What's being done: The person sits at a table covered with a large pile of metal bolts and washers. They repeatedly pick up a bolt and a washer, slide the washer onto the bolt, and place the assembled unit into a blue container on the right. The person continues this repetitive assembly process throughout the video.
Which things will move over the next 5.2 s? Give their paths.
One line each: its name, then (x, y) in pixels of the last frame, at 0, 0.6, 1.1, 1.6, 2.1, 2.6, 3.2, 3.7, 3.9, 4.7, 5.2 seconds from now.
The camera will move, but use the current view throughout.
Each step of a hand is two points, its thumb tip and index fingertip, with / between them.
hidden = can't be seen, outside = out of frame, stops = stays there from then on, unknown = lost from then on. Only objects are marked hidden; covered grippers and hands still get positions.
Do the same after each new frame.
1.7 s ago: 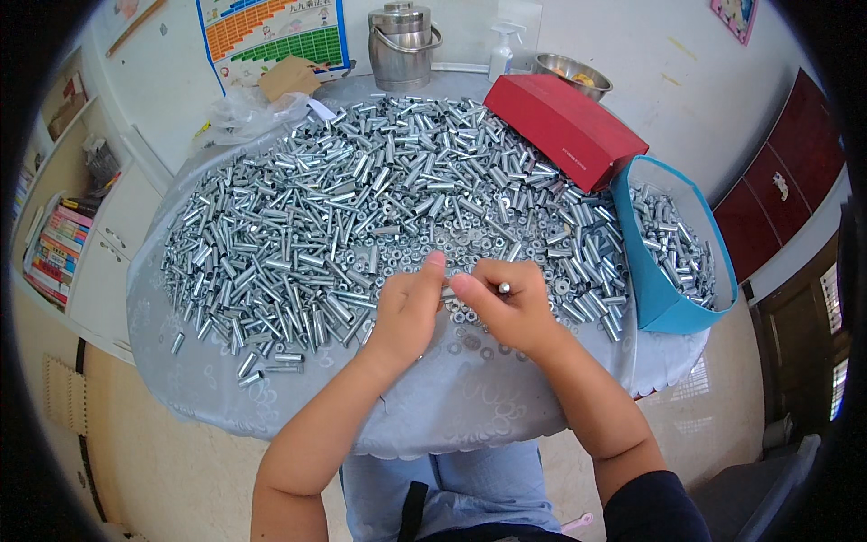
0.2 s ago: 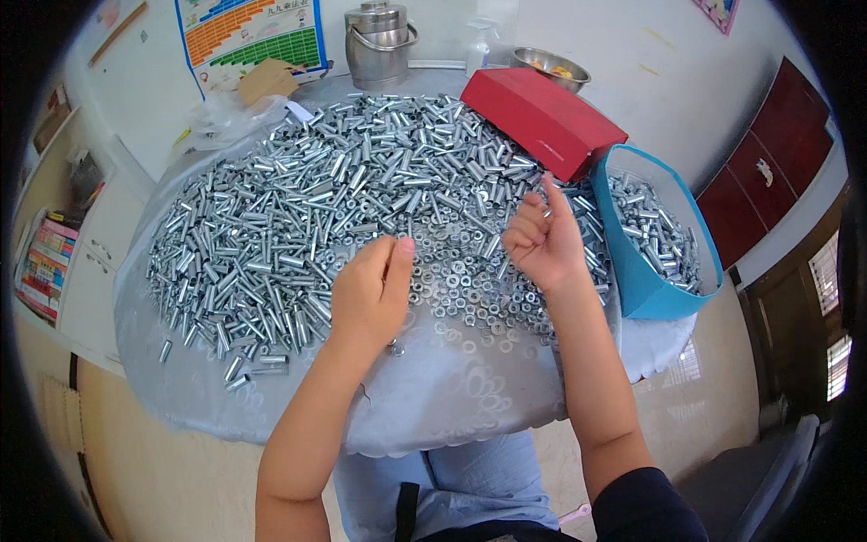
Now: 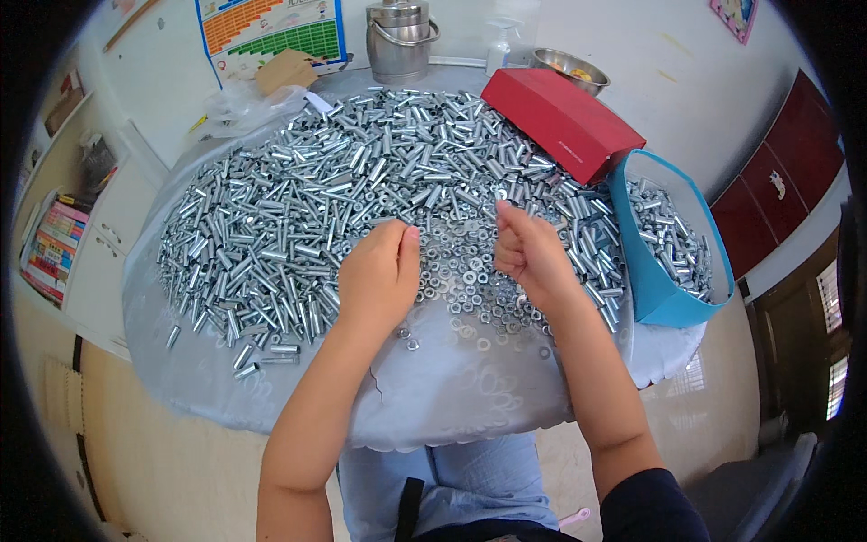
silver metal sleeve: hidden hidden (364, 272) (417, 260) (418, 262) (459, 264) (449, 245) (428, 225) (429, 226) (427, 223) (433, 227)
silver threaded bolt: hidden hidden hidden hidden (452, 254) (466, 259) (452, 242) (428, 228) (429, 227) (427, 226) (433, 229)
left hand: (412, 232)/(404, 240) (347, 257)/(351, 254) (352, 273)/(360, 266) (417, 273)/(408, 258) (427, 275)/(422, 261) (458, 281)/(451, 274) (452, 257)/(447, 248) (433, 236)/(429, 224) stops
right hand: (503, 203)/(502, 229) (453, 268)/(465, 270) (455, 261)/(461, 264) (463, 238)/(463, 244) (469, 228)/(467, 240) (468, 230)/(454, 238) (496, 205)/(460, 217) (460, 252)/(464, 255) (459, 263)/(464, 261) (474, 280)/(467, 271) (447, 279)/(442, 264)

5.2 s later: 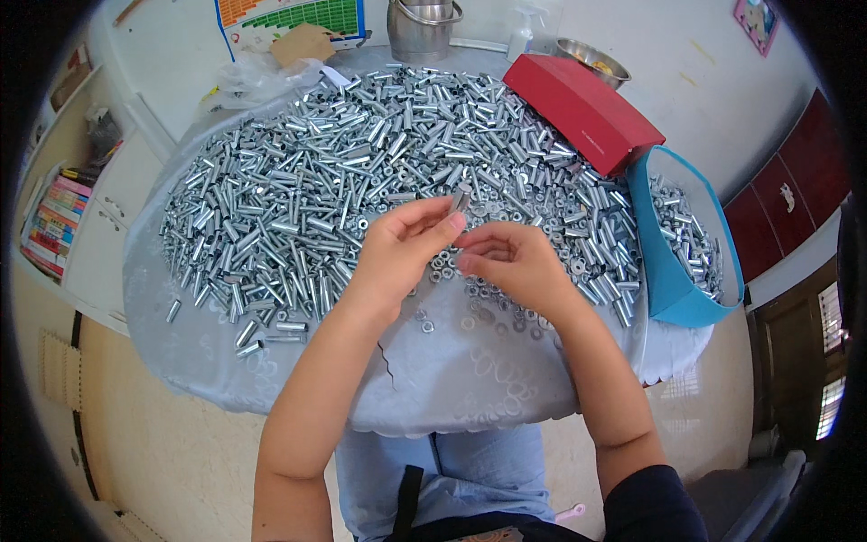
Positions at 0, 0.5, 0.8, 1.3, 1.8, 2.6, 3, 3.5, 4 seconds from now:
silver metal sleeve: (458, 205) (454, 198) (458, 202) (465, 208) (449, 201) (454, 233) (450, 241) hidden hidden
silver threaded bolt: (458, 207) (454, 209) (458, 209) (464, 213) (454, 208) (461, 232) (458, 238) (449, 214) hidden
flat metal washer: (459, 255) (451, 244) (459, 241) (465, 238) (470, 227) (471, 233) (469, 231) hidden hidden
left hand: (456, 214)/(455, 203) (456, 212)/(463, 205) (461, 217)/(463, 209) (463, 219)/(464, 207) (458, 213)/(465, 203) (453, 223)/(463, 228) (457, 215)/(467, 236) (443, 204)/(451, 219) (427, 201)/(434, 214)
right hand: (468, 260)/(462, 245) (467, 237)/(455, 234) (475, 235)/(457, 230) (476, 232)/(462, 223) (479, 226)/(469, 223) (482, 230)/(488, 221) (478, 233)/(483, 213) (492, 221)/(492, 206) (478, 281)/(476, 268)

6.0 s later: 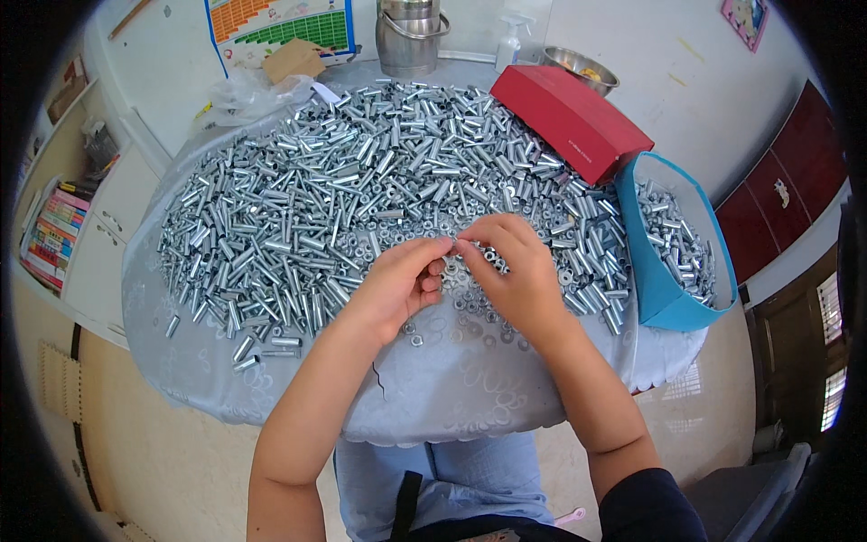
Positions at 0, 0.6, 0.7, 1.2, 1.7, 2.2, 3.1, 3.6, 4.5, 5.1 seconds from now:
right hand: (469, 249)/(472, 239) (468, 251)/(467, 237) (465, 252)/(466, 238) (462, 255)/(464, 240) (453, 287)/(452, 273) (462, 270)/(465, 257) (462, 260)/(463, 245) stops

